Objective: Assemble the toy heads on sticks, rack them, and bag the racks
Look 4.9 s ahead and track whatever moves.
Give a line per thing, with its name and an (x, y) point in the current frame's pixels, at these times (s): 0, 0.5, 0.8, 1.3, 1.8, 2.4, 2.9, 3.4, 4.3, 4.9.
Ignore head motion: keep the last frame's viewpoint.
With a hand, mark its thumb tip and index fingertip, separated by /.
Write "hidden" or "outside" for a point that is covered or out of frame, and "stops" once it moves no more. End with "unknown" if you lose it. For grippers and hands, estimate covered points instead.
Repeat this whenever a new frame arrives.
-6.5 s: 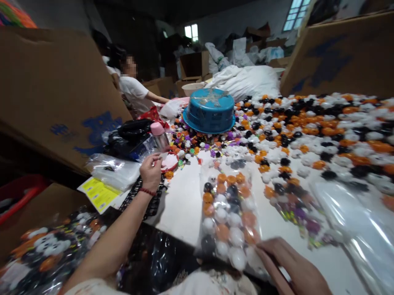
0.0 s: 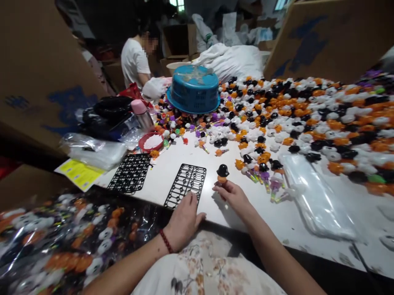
black plastic grid rack: (186, 186) (190, 189) (196, 183) (205, 178) (203, 179) (202, 176) (201, 180) (203, 181) (206, 177) (206, 177)
black-headed orange stick toy: (222, 175) (219, 176) (211, 172) (184, 169) (177, 175) (175, 173) (175, 178) stops
black-headed white stick toy: hidden hidden hidden hidden hidden hidden hidden (234, 160) (198, 170) (185, 168)
left hand: (200, 210)/(199, 197) (186, 195)/(189, 187) (200, 194)/(195, 182) (196, 202)/(197, 191) (194, 202)/(197, 193) (193, 199)/(196, 193) (196, 198)/(197, 187) (193, 200)/(198, 190) (178, 182)/(177, 169) (178, 179)/(176, 171)
right hand: (214, 186)/(216, 187) (209, 187)/(211, 187) (201, 183)/(204, 182) (178, 180)/(180, 180) (178, 182)/(178, 183) (177, 182)/(174, 180) (255, 171)/(255, 169) (247, 169)/(242, 166) (205, 177)/(204, 176) (185, 177)/(183, 174)

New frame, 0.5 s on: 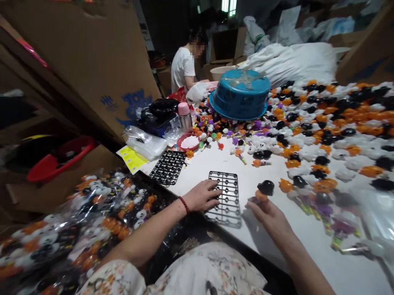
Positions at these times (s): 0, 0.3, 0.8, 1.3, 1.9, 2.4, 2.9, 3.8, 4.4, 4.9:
black plastic grid rack: (223, 195) (230, 191) (241, 189) (238, 189) (237, 185) (237, 189) (239, 191) (244, 189) stops
black-headed orange stick toy: (264, 192) (255, 185) (222, 174) (212, 177) (210, 175) (211, 180) (211, 180) (213, 181) stops
black-headed white stick toy: hidden hidden hidden hidden hidden hidden (283, 177) (237, 178) (222, 173) (228, 170)
left hand: (219, 200)/(222, 194) (233, 204)/(229, 190) (228, 211)/(230, 199) (225, 211)/(229, 202) (225, 207)/(228, 202) (228, 207)/(232, 196) (226, 209)/(234, 200) (214, 185)/(216, 173) (215, 182)/(214, 174) (217, 183)/(217, 175)
right hand: (248, 201)/(249, 201) (240, 194)/(241, 193) (212, 183)/(213, 183) (211, 185)/(211, 186) (210, 184)/(208, 182) (312, 197)/(312, 195) (299, 192)/(291, 186) (242, 187)/(240, 186) (219, 181)/(217, 178) (219, 180)/(218, 181)

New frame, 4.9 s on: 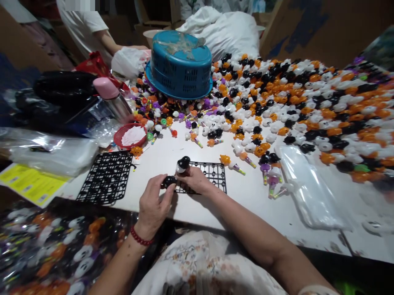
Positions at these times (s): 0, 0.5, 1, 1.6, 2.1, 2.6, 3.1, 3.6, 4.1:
black-headed orange stick toy: (169, 182) (169, 183) (184, 178) stops
black-headed white stick toy: (183, 165) (176, 171) (186, 166) stops
orange-headed stick toy: (228, 162) (228, 162) (227, 161) (199, 159) (180, 158) (176, 158) (189, 155) stops
white-headed orange stick toy: (241, 152) (241, 152) (241, 152) (241, 152) (241, 152) (241, 152) (240, 148) (217, 155) (213, 151)
left hand: (172, 186)/(169, 177) (172, 187)/(169, 178) (184, 183)/(182, 162) (179, 178)/(179, 164) (179, 177)/(179, 161) (180, 174)/(178, 158) (191, 169)/(186, 145) (200, 158)/(199, 144) (198, 160)/(196, 147)
right hand: (176, 178)/(176, 178) (180, 179)/(177, 180) (215, 170)/(212, 163) (209, 168)/(207, 169) (181, 167)/(180, 168) (183, 167)/(181, 167) (232, 158)/(230, 153) (227, 163)/(226, 164) (207, 162)/(207, 163)

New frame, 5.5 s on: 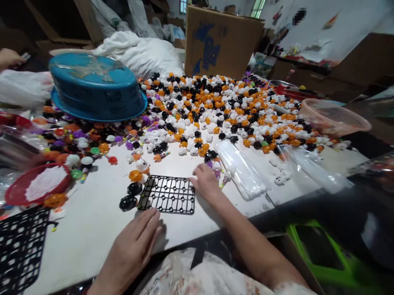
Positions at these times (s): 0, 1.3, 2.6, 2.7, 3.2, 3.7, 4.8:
black plastic grid rack: (167, 194) (168, 200) (167, 198) (168, 198) (169, 198) (169, 196) (173, 200)
white-headed purple stick toy: hidden (146, 223) (139, 233) stops
black-headed purple stick toy: (209, 161) (209, 161) (177, 168) (174, 168) (157, 192) (148, 198) (159, 200)
left hand: (154, 230)/(162, 212) (140, 228)/(143, 223) (141, 225)/(141, 219) (141, 225)/(141, 219) (141, 226)/(142, 221) (142, 225)/(142, 222) (142, 226)/(143, 224)
right hand: (189, 177)/(192, 176) (152, 221)/(152, 216) (188, 172)/(187, 173) (185, 174)/(184, 176) (151, 207)/(151, 206) (153, 208)/(148, 209) (157, 210)/(156, 212)

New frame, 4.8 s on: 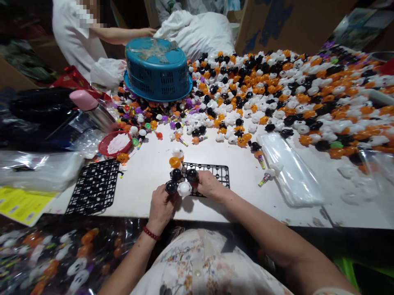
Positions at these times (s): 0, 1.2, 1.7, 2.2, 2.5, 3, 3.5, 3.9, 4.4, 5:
black plastic grid rack: (205, 179) (205, 177) (201, 179) (193, 183) (198, 182) stops
black-headed purple stick toy: (192, 176) (181, 176) (175, 180) stops
white skull stick toy: (272, 172) (272, 172) (270, 168) (217, 160) (191, 169) (177, 168) (181, 168) hidden hidden hidden
black-headed orange stick toy: (257, 151) (257, 151) (257, 151) (257, 151) (257, 151) (257, 151) (257, 151) (257, 151) (257, 149) (216, 154)
left hand: (176, 193)/(177, 192) (177, 193)/(177, 190) (176, 195)/(175, 190) (163, 204)/(165, 198) (143, 196)/(146, 179) (173, 186)/(176, 165) (182, 181)/(184, 164) (178, 181)/(181, 163) (183, 187)/(184, 164) (182, 184)/(183, 165)
right hand: (191, 183)/(189, 185) (192, 183)/(191, 181) (260, 174)/(264, 178) (211, 174)/(210, 175) (183, 177)/(183, 174) (180, 177)/(175, 173) (179, 177)/(178, 175) (182, 180)/(178, 180) (247, 156)/(254, 155) (214, 165)/(213, 171)

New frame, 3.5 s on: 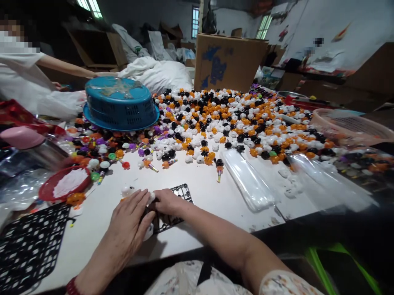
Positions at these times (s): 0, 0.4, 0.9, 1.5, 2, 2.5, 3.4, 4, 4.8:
white skull stick toy: (151, 197) hidden hidden hidden hidden hidden (104, 200) stops
black-headed orange stick toy: (219, 167) (219, 167) (221, 166) (184, 177) (161, 189) (162, 194) (148, 190) (106, 188) (106, 188)
left hand: (151, 212)/(152, 193) (146, 214)/(150, 193) (151, 220)/(151, 194) (151, 216)/(151, 195) (150, 218)/(150, 194) (150, 218)/(150, 194) (149, 218)/(148, 192) (184, 255)/(193, 227) (154, 218)/(160, 207)
right hand: (151, 208)/(149, 206) (154, 211)/(149, 212) (214, 173)/(220, 172) (185, 188)/(185, 194) (172, 197)/(172, 197) (171, 200)/(170, 197) (153, 197)/(150, 197) (179, 173)/(176, 166) (186, 168)/(187, 163)

